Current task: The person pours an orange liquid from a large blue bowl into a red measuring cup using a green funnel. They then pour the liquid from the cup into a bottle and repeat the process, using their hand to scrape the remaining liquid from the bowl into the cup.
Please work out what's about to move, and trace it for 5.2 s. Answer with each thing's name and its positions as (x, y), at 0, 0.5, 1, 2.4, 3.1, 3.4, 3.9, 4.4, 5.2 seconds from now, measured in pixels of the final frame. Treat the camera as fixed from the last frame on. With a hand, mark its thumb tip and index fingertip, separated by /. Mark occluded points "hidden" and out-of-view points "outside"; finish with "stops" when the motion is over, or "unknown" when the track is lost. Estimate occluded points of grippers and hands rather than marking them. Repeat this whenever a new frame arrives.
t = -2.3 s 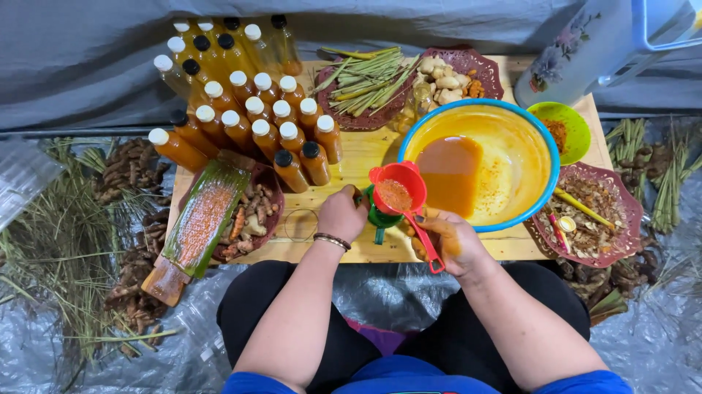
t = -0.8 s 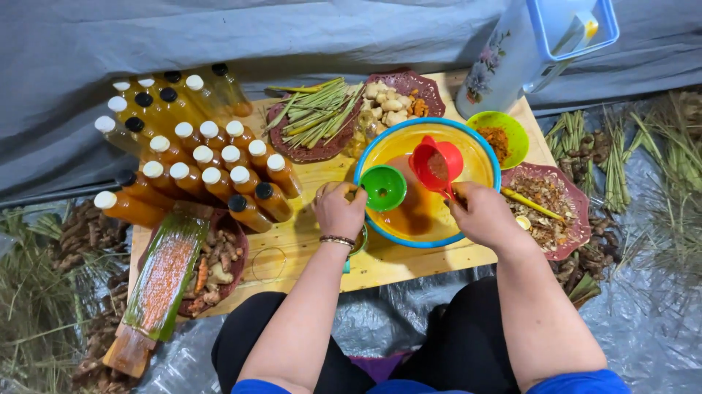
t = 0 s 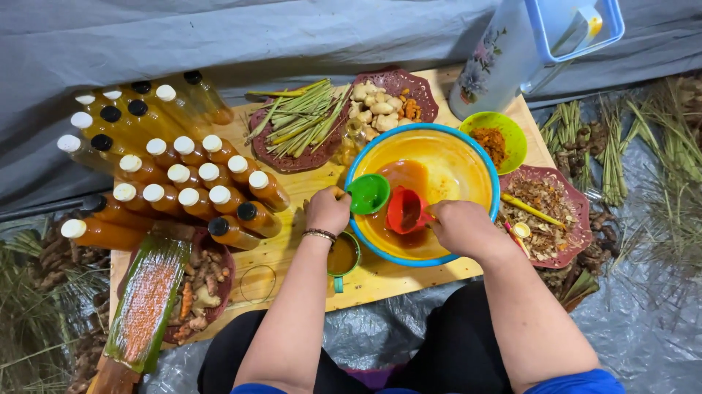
red plastic strainer with handle: (408, 212) (412, 215) (397, 222) (393, 216) stops
green plastic funnel: (369, 194) (367, 200) (374, 200) (410, 180) (420, 174) (403, 172) (319, 274) (289, 251) (262, 226)
clear plastic bottle without cap: (350, 144) (350, 144) (350, 144) (346, 140) (320, 151) (288, 259) (287, 292) (274, 287) (268, 259)
left hand: (346, 196)/(347, 201) (347, 202)/(347, 210) (353, 202)/(353, 207) (352, 148)/(327, 122) (332, 148)/(315, 134) (310, 248)/(289, 230) (309, 281)/(284, 264) (289, 271)/(270, 256) (280, 242)/(264, 228)
right hand: (434, 223)/(435, 221) (432, 240)/(437, 228) (419, 249)/(418, 236) (424, 200)/(421, 197) (429, 193)/(426, 193) (417, 203)/(413, 202) (349, 290)/(339, 297) (363, 286)/(350, 275) (344, 280)/(347, 265)

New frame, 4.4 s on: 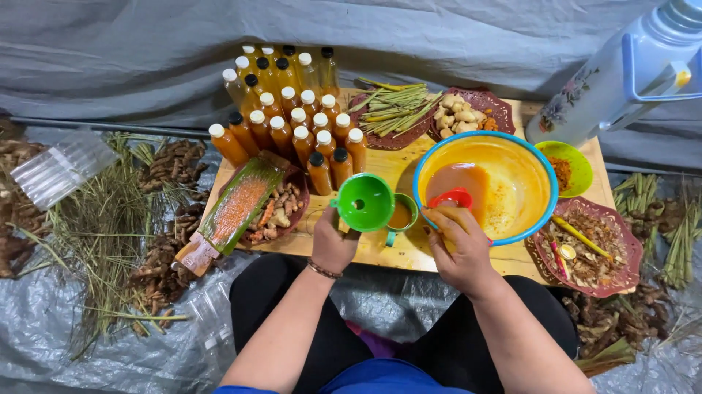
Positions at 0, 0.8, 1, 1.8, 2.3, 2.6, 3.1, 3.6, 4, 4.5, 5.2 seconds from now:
green plastic funnel: (365, 202) (343, 186) (350, 186) (375, 189) (391, 204) stops
green plastic mug: (400, 213) (400, 213) (400, 213) (425, 167) (431, 159) (424, 168) (421, 171) (420, 173) stops
clear plastic bottle without cap: (347, 224) (340, 211) (344, 209) hidden hidden hidden hidden hidden hidden hidden hidden
left hand: (360, 218)/(350, 202) (352, 204)/(345, 189) (356, 202)/(351, 185) (378, 202)/(374, 186) (391, 220)/(393, 205) (383, 223)/(391, 213) (385, 217)/(389, 217) (398, 216)/(399, 200) (391, 224)/(396, 209) (390, 219)/(399, 206) (395, 213)/(405, 202)
right hand: (427, 227)/(421, 213) (391, 255)/(395, 248) (393, 242)/(388, 248) (441, 200)/(436, 212) (446, 197)/(442, 208) (439, 203)/(436, 213) (438, 206)/(442, 219) (433, 207)/(440, 209) stops

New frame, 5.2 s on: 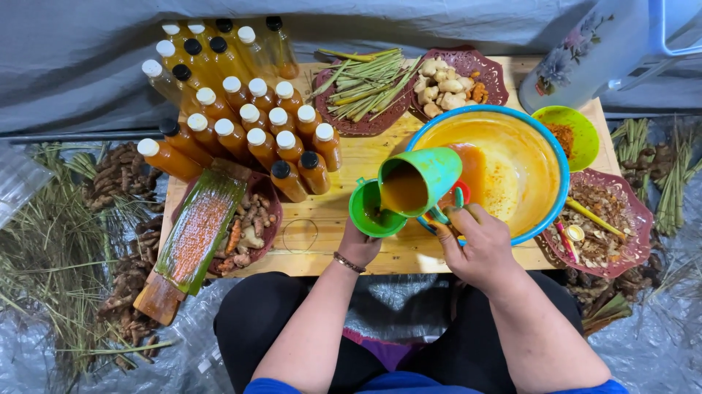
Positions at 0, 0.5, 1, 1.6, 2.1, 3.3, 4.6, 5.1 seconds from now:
green plastic funnel: (376, 209) (380, 211) (378, 211) (378, 211) (378, 210) (377, 211) (381, 210) (332, 190)
green plastic mug: (419, 182) (421, 181) (421, 182) (421, 183) (421, 181) (418, 183) (442, 169) (393, 219)
left hand: (386, 219)/(396, 203) (386, 226)/(396, 207) (384, 227)/(395, 208) (383, 226)/(392, 208) (382, 227)/(392, 210) (365, 233)/(373, 217) (374, 222)/(381, 206) (345, 204)/(339, 195)
right hand: (435, 221)/(442, 213) (436, 222)/(445, 214) (435, 223)/(444, 216) (436, 226)/(444, 217) (436, 226)/(444, 216) (431, 228)/(440, 219) (462, 209)/(467, 203) (428, 246)/(430, 259)

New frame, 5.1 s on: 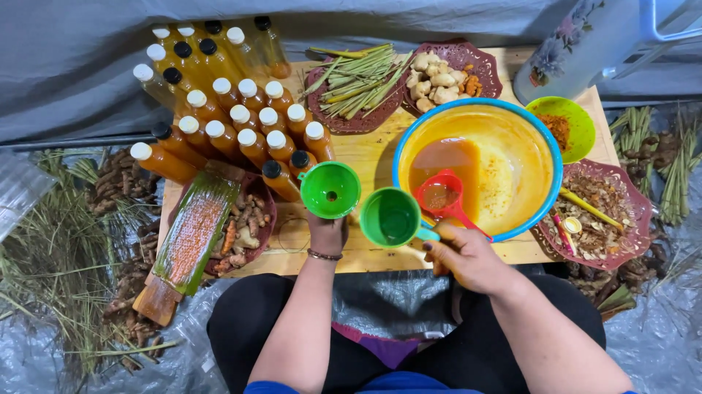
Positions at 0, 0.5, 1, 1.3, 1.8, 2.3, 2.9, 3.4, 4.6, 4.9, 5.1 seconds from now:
red plastic strainer with handle: (443, 198) (443, 198) (443, 198) (441, 202) (441, 198) (443, 190) (463, 171) (463, 176) (430, 198) (394, 220) (393, 222)
green plastic mug: (392, 218) (372, 235) (374, 232) (376, 232) (376, 232) (378, 232) (390, 233) (393, 232) (391, 227) (393, 235) (392, 238)
clear plastic bottle without cap: hidden hidden (327, 207) (330, 209) (336, 213) (342, 217) stops
left hand: (344, 204)/(338, 195) (342, 200)/(337, 191) (348, 204)/(338, 186) (351, 211)/(338, 192) (353, 216)/(325, 188) (369, 245)/(356, 235) (376, 241)/(365, 228) (378, 241)/(369, 226) (375, 235)/(369, 226) (370, 235)/(370, 227) (364, 233)/(370, 226)
right hand: (427, 244)/(430, 256) (400, 255)/(403, 267) (413, 260)/(423, 252) (447, 228)/(449, 213) (461, 220)/(464, 207) (468, 218)/(469, 202) (489, 213)/(485, 193) (488, 219)/(482, 196) (468, 242)/(460, 222) (432, 259)/(424, 242) (423, 271)/(418, 248)

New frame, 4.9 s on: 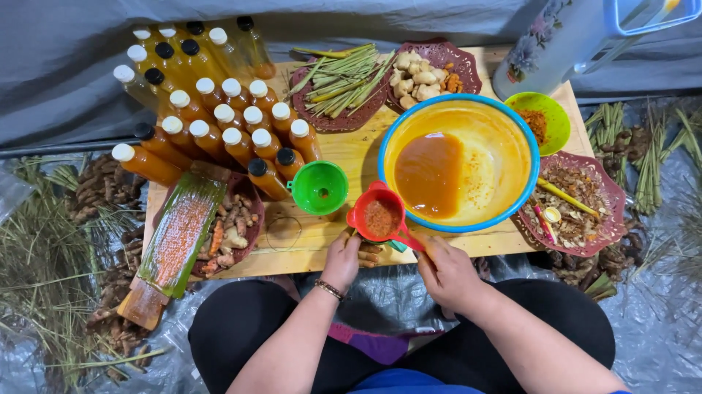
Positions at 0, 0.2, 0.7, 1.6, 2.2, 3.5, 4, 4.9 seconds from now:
red plastic strainer with handle: (381, 216) (380, 219) (381, 221) (385, 218) (392, 218) stops
large blue-rimmed bowl: (458, 163) (458, 163) (458, 163) (472, 151) (499, 112) (475, 124) (473, 127) (469, 131)
left hand: (358, 232)/(357, 226) (352, 231)/(358, 224) (367, 241)/(357, 235) (386, 255)/(389, 279) (386, 255)/(382, 282) (387, 253)/(376, 278) stops
right hand: (418, 253)/(411, 237) (410, 265)/(405, 243) (534, 188)/(585, 156) (507, 205)/(501, 191) (529, 200)/(534, 162) (513, 218)/(524, 170) stops

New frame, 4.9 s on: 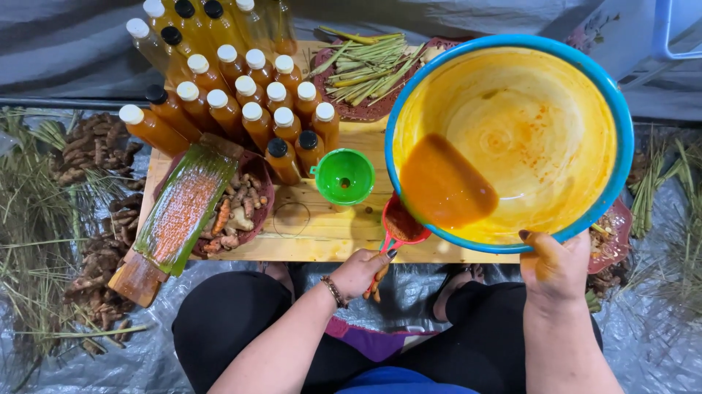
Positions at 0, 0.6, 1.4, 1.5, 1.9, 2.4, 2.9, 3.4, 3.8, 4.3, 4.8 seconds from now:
red plastic strainer with handle: (403, 225) (400, 225) (399, 226) (399, 226) (398, 226) (398, 226) (395, 229) (397, 220) (396, 220) (389, 216) (390, 219)
large blue-rimmed bowl: (509, 143) (505, 145) (504, 146) (504, 148) (502, 148) (502, 150) (493, 153) (498, 145) (506, 142) (509, 138) (502, 137)
left hand: (389, 254)/(377, 277) (389, 253)/(376, 277) (389, 253)/(375, 276) (389, 253)/(375, 276) (389, 253)/(374, 276) (387, 255)/(374, 277) (388, 254)/(373, 278) (374, 251)/(377, 265) (368, 249)/(371, 267) (361, 245)/(363, 265) (363, 245)/(363, 265)
right hand: (530, 240)/(550, 194) (529, 241)/(549, 198) (525, 244)/(548, 194) (524, 244)/(549, 194) (525, 246)/(545, 198) (525, 246)/(547, 199) (521, 246)/(540, 198) (525, 228)/(536, 199) (526, 229)/(539, 195) (520, 228)/(539, 193) (513, 229)/(539, 196)

